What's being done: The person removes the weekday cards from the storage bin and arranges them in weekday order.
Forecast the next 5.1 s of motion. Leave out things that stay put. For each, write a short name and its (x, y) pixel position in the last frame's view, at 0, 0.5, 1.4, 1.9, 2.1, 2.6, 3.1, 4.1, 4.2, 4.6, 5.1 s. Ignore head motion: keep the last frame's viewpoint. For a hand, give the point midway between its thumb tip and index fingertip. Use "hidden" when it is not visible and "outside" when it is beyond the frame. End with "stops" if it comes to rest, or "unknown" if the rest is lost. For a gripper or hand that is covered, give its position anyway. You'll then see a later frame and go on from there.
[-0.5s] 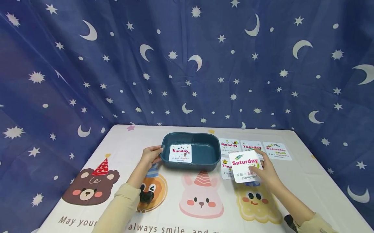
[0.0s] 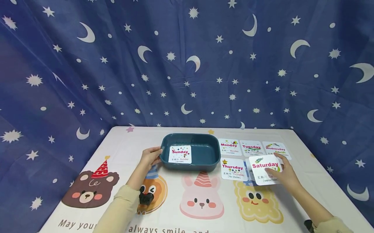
white Saturday card: (266, 170) (282, 167) (287, 170) stops
right hand: (270, 161) (286, 159) (290, 163) unknown

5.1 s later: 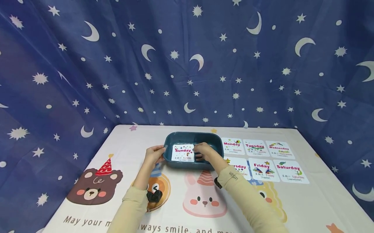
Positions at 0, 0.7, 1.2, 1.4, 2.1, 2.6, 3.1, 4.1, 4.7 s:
white Sunday card: (183, 153) (180, 153) (183, 149) (185, 149) (189, 148) (193, 148) (205, 150) (240, 178) (243, 191)
right hand: (193, 148) (188, 150) (194, 146) (195, 146) (199, 145) (204, 143) (215, 143) (246, 169) (249, 182)

